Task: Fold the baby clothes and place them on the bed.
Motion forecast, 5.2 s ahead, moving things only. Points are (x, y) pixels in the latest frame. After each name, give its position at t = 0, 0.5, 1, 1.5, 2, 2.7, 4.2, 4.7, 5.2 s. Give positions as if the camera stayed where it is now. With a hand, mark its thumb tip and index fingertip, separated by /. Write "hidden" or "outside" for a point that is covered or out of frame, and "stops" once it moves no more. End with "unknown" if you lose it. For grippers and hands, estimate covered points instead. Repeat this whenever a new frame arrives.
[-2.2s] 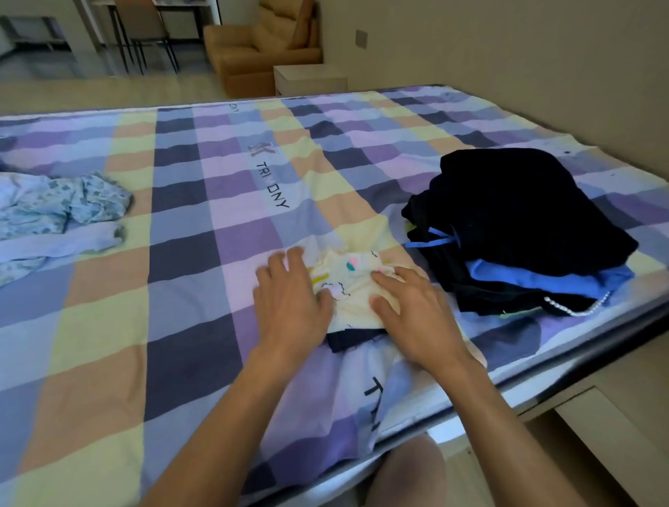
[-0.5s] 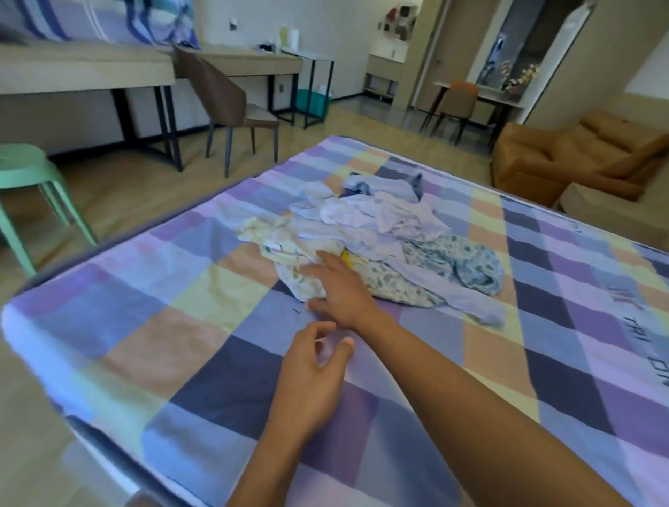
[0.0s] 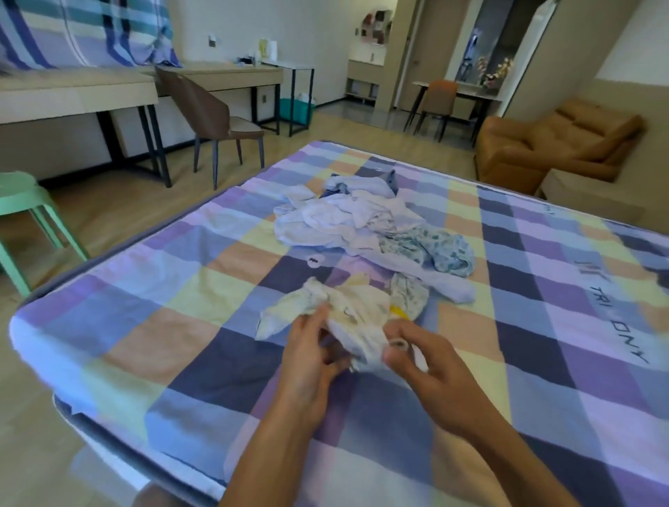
yellow rabbit-print baby shirt: (350, 319) (495, 364) (514, 407) (475, 474) (529, 472) (516, 427) (556, 429) (625, 411) (665, 401)
left hand: (329, 307)/(340, 311) (498, 378)/(500, 362) (432, 343)/(460, 348) (511, 477)/(452, 418) (523, 452)/(509, 415) (522, 400)/(506, 373) (501, 386)/(559, 389) (500, 389)/(489, 384) (540, 274)/(515, 302)
right hand: (383, 344)/(394, 358) (513, 448)/(505, 392) (633, 429)/(614, 406) (504, 483)/(509, 420) (577, 426)/(559, 438) (626, 443)/(599, 420) outside/(632, 390) outside outside

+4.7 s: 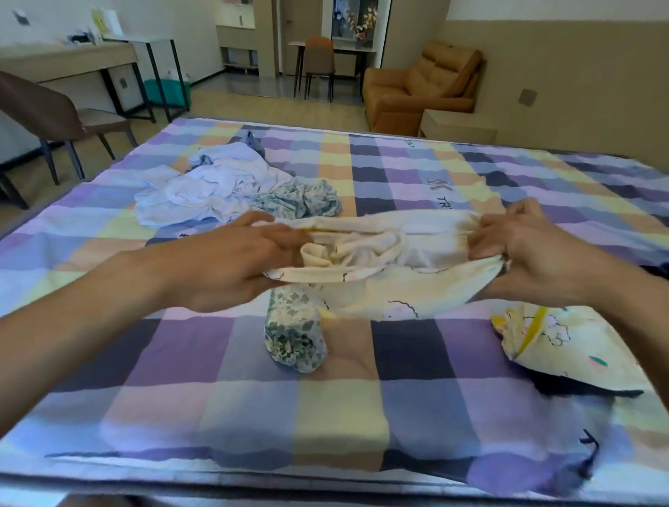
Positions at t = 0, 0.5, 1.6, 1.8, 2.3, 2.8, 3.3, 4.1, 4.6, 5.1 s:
yellow rabbit-print baby shirt: (382, 263) (377, 242) (349, 285) (327, 331) (337, 318) (342, 339) (318, 313) (376, 288) (379, 259) (372, 258)
left hand: (292, 276)/(306, 280) (280, 175)/(288, 206) (299, 259)/(295, 267) (276, 253)/(262, 249) (339, 322)/(334, 319) (320, 266)/(339, 285) (278, 244)/(319, 258) (316, 215)/(300, 240) (297, 189)/(309, 184) (300, 155)/(297, 163)
right hand: (458, 290)/(499, 286) (484, 212)/(465, 212) (441, 208)/(448, 175) (399, 291)/(401, 268) (381, 309)/(378, 322) (368, 305)/(377, 307) (367, 315)/(375, 298) (468, 238)/(453, 205) (497, 145)/(476, 122) (485, 175)/(464, 167)

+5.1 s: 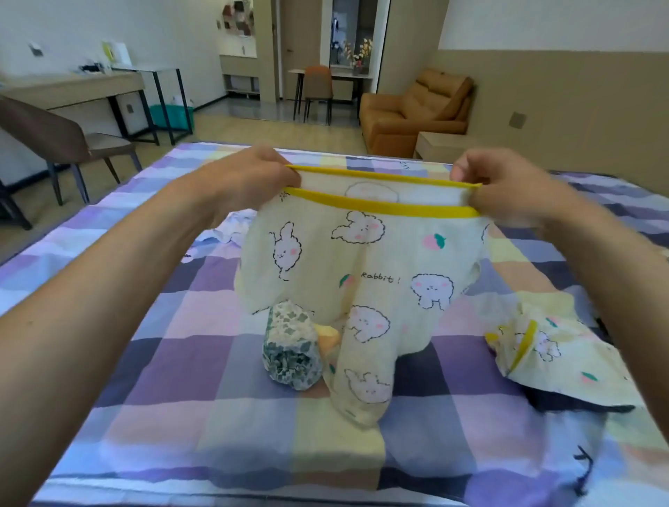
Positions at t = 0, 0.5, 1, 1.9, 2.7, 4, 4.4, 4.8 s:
yellow rabbit-print baby shirt: (366, 277) (373, 242) (349, 343) (350, 394) (351, 399) (329, 388) (319, 389) (331, 385)
left hand: (297, 182)/(295, 189) (315, 98)/(268, 130) (291, 200)/(266, 218) (406, 326)/(406, 314) (413, 334)/(407, 306) (393, 372)/(379, 357) (245, 302)/(224, 311) (247, 291)/(249, 297)
right hand: (469, 199)/(449, 192) (480, 153)/(464, 173) (428, 216)/(437, 221) (451, 316)/(449, 313) (435, 320)/(445, 337) (386, 341)/(379, 316) (302, 338)/(304, 300) (261, 360)/(278, 315)

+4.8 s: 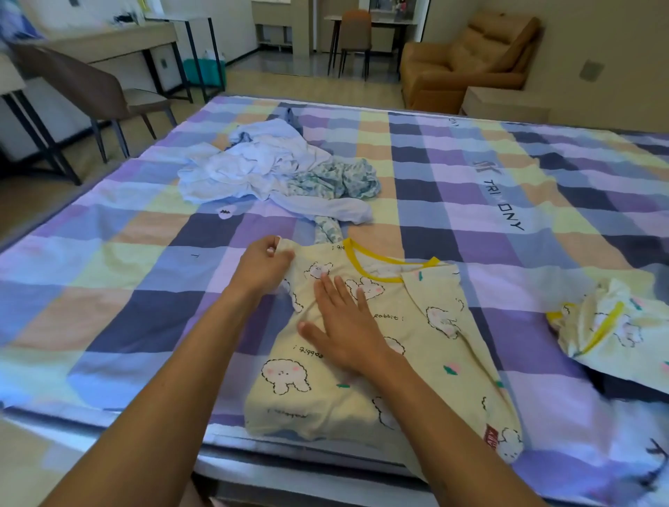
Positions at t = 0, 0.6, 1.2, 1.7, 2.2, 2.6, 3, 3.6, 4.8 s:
yellow rabbit-print baby shirt: (371, 350) (378, 358) (379, 359) (401, 278) (396, 316) (396, 321) (380, 317) (346, 317) (355, 337)
left hand: (288, 250)/(290, 256) (342, 250)/(351, 256) (359, 271)/(346, 258) (370, 177)/(366, 168) (321, 352)/(324, 332) (399, 337)/(389, 292) (426, 363)/(418, 311) (340, 270)/(347, 276) (334, 330)/(328, 306)
right hand: (301, 320)/(318, 277) (422, 281)/(422, 263) (433, 285)/(452, 267) (479, 196)/(473, 187) (482, 385)/(475, 361) (415, 315)/(418, 284) (433, 337)/(485, 290) (364, 291)/(383, 232) (387, 336)/(395, 286)

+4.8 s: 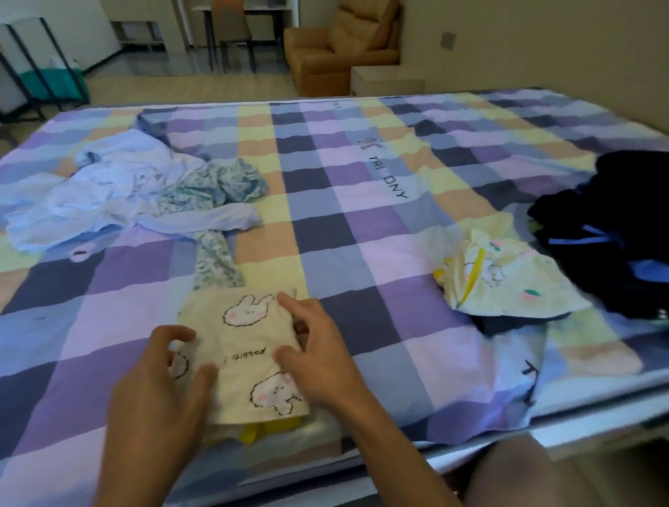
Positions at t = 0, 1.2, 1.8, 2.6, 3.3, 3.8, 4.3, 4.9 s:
yellow rabbit-print baby shirt: (243, 361) (493, 284) (499, 280) stops
green leaf-print baby pants: (212, 199) (212, 199) (212, 199) (242, 297) (294, 288) (288, 316) (266, 352) (281, 329)
left hand: (217, 361)/(202, 337) (512, 304)/(461, 243) (303, 297)/(255, 260) (179, 302)/(211, 302) (254, 335)/(266, 276) (216, 283)/(206, 291) (231, 351)/(203, 325) (271, 356)/(253, 287)
right hand: (280, 346)/(280, 291) (501, 275)/(514, 248) (360, 273)/(375, 231) (232, 297)/(213, 282) (276, 265)/(273, 250) (343, 322)/(319, 322) (254, 386)/(261, 340) (297, 305)/(278, 308)

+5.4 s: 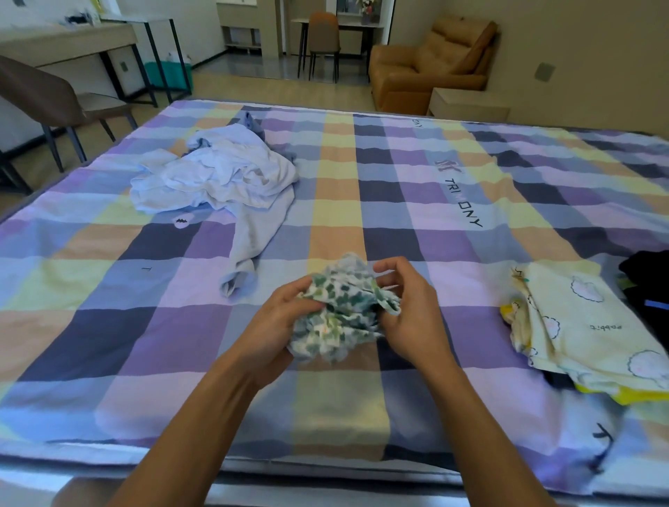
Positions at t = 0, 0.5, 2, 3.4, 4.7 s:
green leaf-print baby pants: (340, 308) hidden (357, 315) (366, 237) (364, 89)
left hand: (333, 315)/(348, 289) (329, 251)/(345, 259) (317, 284)/(340, 280) (329, 243)/(327, 222) outside

